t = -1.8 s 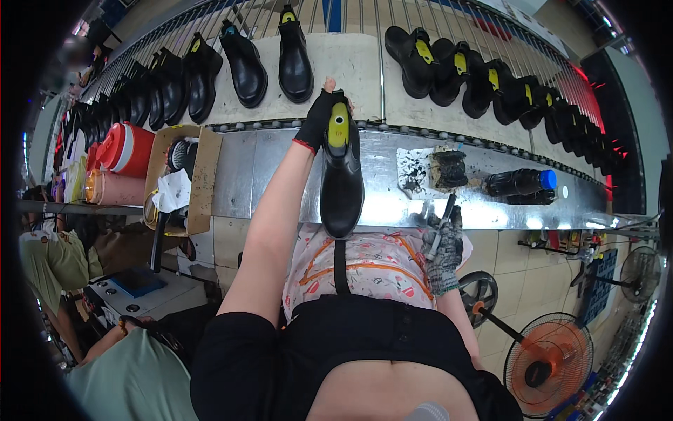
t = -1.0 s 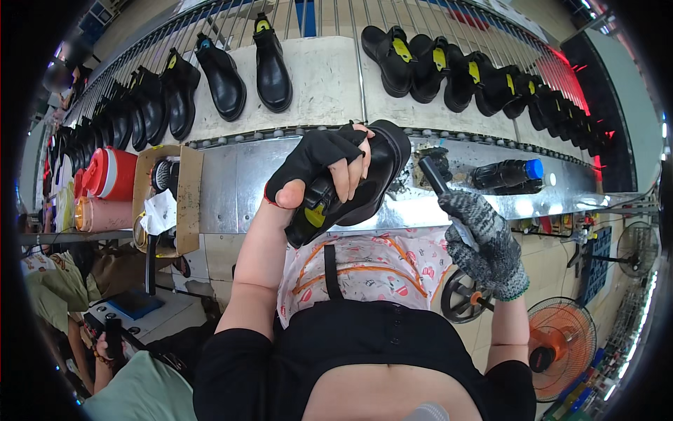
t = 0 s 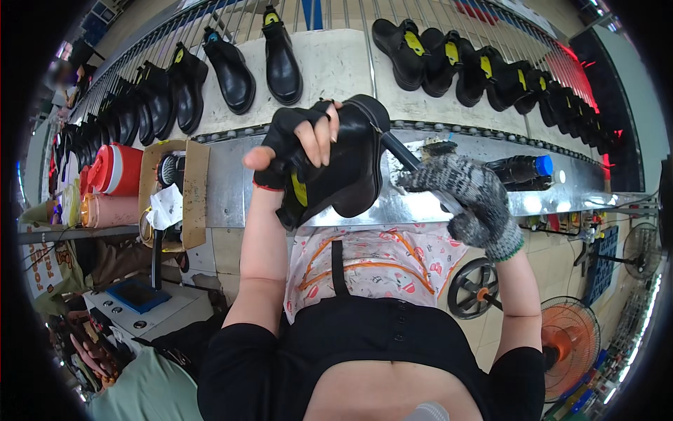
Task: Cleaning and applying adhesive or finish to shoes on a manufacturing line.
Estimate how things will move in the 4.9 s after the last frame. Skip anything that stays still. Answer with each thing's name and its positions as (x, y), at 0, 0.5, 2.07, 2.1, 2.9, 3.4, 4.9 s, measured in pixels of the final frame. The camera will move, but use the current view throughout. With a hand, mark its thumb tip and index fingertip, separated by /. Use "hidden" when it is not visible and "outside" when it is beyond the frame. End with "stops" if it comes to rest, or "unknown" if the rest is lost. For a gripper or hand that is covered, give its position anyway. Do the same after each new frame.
black ankle boot with yellow insole: (339, 163) (298, 141) (313, 141) (313, 141) (343, 166) (340, 178) (341, 123)
small black applicator brush: (414, 167) (356, 147) (411, 183) (411, 181) (406, 171) (392, 197) (451, 195)
left hand: (224, 171)/(308, 164) (198, 121)/(251, 120) (274, 102)/(252, 97) (276, 106)/(252, 100) (322, 183)/(286, 171) (326, 226)/(322, 197) (322, 144)/(330, 141)
right hand: (432, 227)/(417, 183) (379, 166)/(362, 160) (446, 172)/(417, 176) (447, 171)/(419, 174) (422, 167)/(406, 169) (413, 184)/(389, 190) (433, 204)/(448, 188)

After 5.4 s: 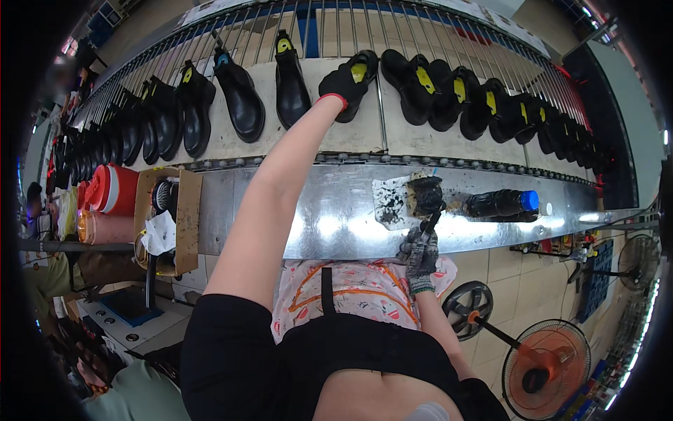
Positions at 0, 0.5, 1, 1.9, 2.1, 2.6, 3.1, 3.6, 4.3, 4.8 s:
black ankle boot with yellow insole: (291, 82) (294, 87) (277, 132) (299, 206) (298, 206) (304, 213) (305, 213) (293, 204) (266, 191) (265, 186)
small black applicator brush: (430, 226) (432, 235) (431, 226) (425, 228) (438, 233) (410, 222) (381, 212) (361, 205) (310, 202) (337, 218)
left hand: (369, 80)/(346, 72) (315, 106)/(277, 91) (274, 145)/(280, 138) (294, 127)/(319, 152) (269, 124)/(294, 166) (236, 170)/(284, 215) (239, 174)/(288, 220) (220, 155)/(268, 200) (190, 151)/(221, 175) (190, 147)/(222, 165)
right hand: (422, 231)/(419, 231) (423, 241)/(422, 231) (433, 233)/(418, 233) (421, 243)/(434, 226) (434, 247)/(441, 235) (413, 256)/(410, 224) (403, 251)/(375, 222) (382, 253)/(366, 220) (330, 225)/(315, 213) (352, 226)/(340, 225)

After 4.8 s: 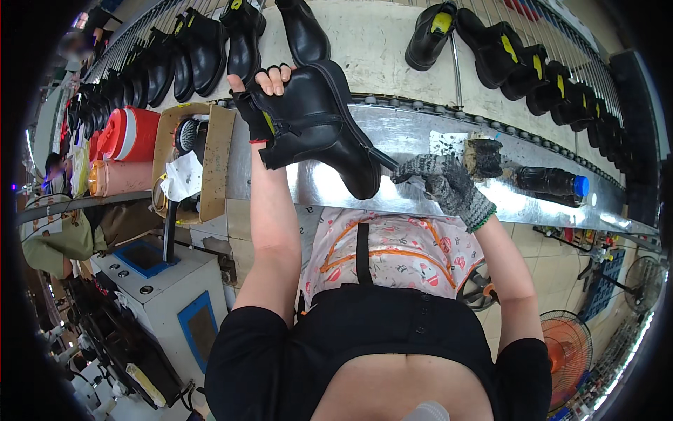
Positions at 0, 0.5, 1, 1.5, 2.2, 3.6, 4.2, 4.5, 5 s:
black ankle boot with yellow insole: (316, 124) (325, 117) (340, 114) (343, 137) (375, 171) (396, 168) (392, 154) (388, 67) (392, 31)
small black applicator brush: (397, 168) (417, 187) (433, 180) (442, 169) (438, 178) (463, 239) (486, 224) (475, 187) (468, 194)
left hand: (226, 77)/(266, 98) (236, 62)/(279, 69) (284, 59)/(284, 61) (303, 110)/(263, 102) (356, 205)/(338, 174) (380, 193)/(382, 180) (361, 170)/(373, 166) (368, 70)/(368, 63) (407, 36)/(404, 4)
right hand: (415, 180)/(398, 176) (446, 179)/(416, 184) (479, 170)/(436, 171) (484, 162)/(449, 161) (460, 173)/(435, 171) (484, 269)/(461, 249) (486, 243)/(493, 214) (467, 194)/(466, 188) (470, 198)/(462, 191)

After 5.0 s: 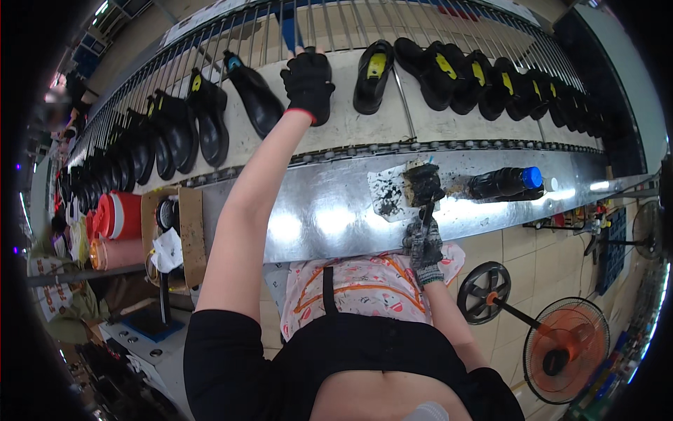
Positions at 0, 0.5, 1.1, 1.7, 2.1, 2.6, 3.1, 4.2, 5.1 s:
black ankle boot with yellow insole: (373, 76) (373, 80) (379, 96) (360, 127) (328, 188) (331, 196) (330, 198) (323, 197) (388, 66)
black ankle boot with yellow insole: (312, 84) (326, 80) stops
small black applicator brush: (427, 218) (419, 219) (413, 218) (424, 222) (426, 220) (426, 220) (398, 220) (425, 213) (422, 212)
left hand: (331, 83)/(320, 52) (377, 75)/(387, 73) (385, 100)/(395, 88) (343, 133)/(324, 107) (309, 214)/(282, 192) (318, 223)/(285, 208) (317, 227)/(286, 211) (309, 226)/(285, 199) (412, 67)/(411, 54)
right hand: (430, 220)/(420, 216) (416, 229)/(412, 219) (402, 232)/(406, 220) (412, 235)/(420, 217) (423, 238)/(439, 218) (433, 255)/(432, 222) (416, 263)/(396, 233) (414, 230)/(421, 213) (415, 222)/(410, 219)

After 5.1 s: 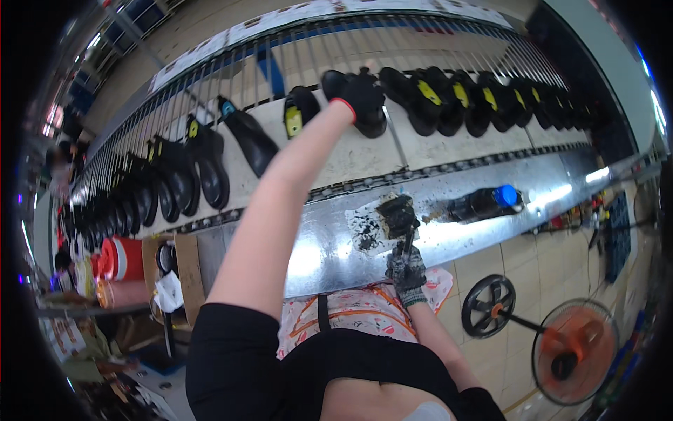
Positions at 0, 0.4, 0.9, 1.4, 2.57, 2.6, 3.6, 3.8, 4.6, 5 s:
black ankle boot with teal insole: (249, 137) (249, 137) (263, 137) (279, 230) (247, 285) (249, 285) (278, 291) (278, 291) (250, 258) (249, 246)
small black applicator brush: (408, 240) (417, 244) (427, 243) (423, 236) (431, 236) (433, 239) (358, 268) (355, 272) (312, 255) (312, 253)
left hand: (380, 101)/(378, 88) (320, 129)/(288, 109) (271, 125)/(251, 133) (293, 220)/(270, 204) (207, 301)/(258, 267) (209, 305)/(260, 269) (224, 323)/(281, 287) (226, 324)/(280, 287) (179, 265)/(224, 253) (172, 249)/(210, 236)
right hand: (401, 251)/(397, 249) (401, 259)/(407, 248) (422, 248)/(420, 240) (416, 238)/(417, 234) (428, 263)/(434, 246) (426, 260)/(431, 247) (392, 298)/(355, 276) (385, 306)/(355, 280) (336, 276)/(317, 263) (328, 267)/(323, 258)

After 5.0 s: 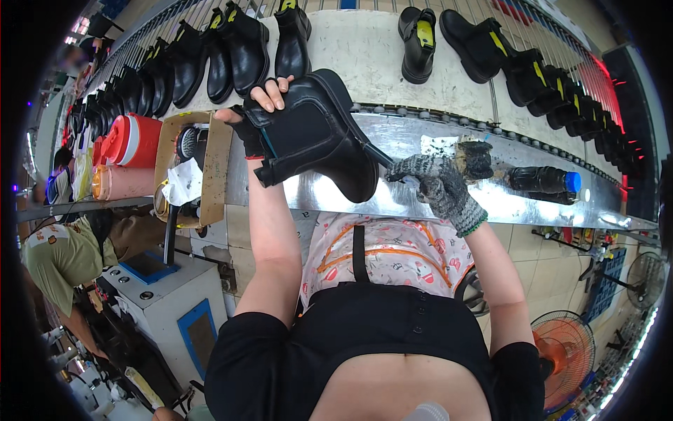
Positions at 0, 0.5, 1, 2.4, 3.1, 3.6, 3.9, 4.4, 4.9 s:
black ankle boot with teal insole: (318, 135) (315, 136) (318, 137) (359, 159) (367, 166) (362, 168) (367, 167) (374, 162) (368, 146)
small black applicator brush: (389, 164) (402, 182) (410, 191) (432, 171) (422, 180) (413, 198) (426, 213) (441, 232) (479, 213)
left hand: (209, 122)/(267, 115) (221, 109)/(239, 104) (215, 103)/(262, 98) (334, 172)/(293, 162) (344, 201)/(311, 178) (343, 219)/(336, 190) (356, 220)/(345, 192) (364, 201)/(357, 184) (345, 173)/(347, 156)
right hand: (410, 182)/(394, 174) (416, 185)/(398, 184) (425, 196)/(408, 190) (455, 165)/(430, 170) (427, 189)/(417, 176) (423, 204)/(410, 192) (437, 223)/(425, 210) (457, 257)/(440, 243) (487, 232)/(483, 195)

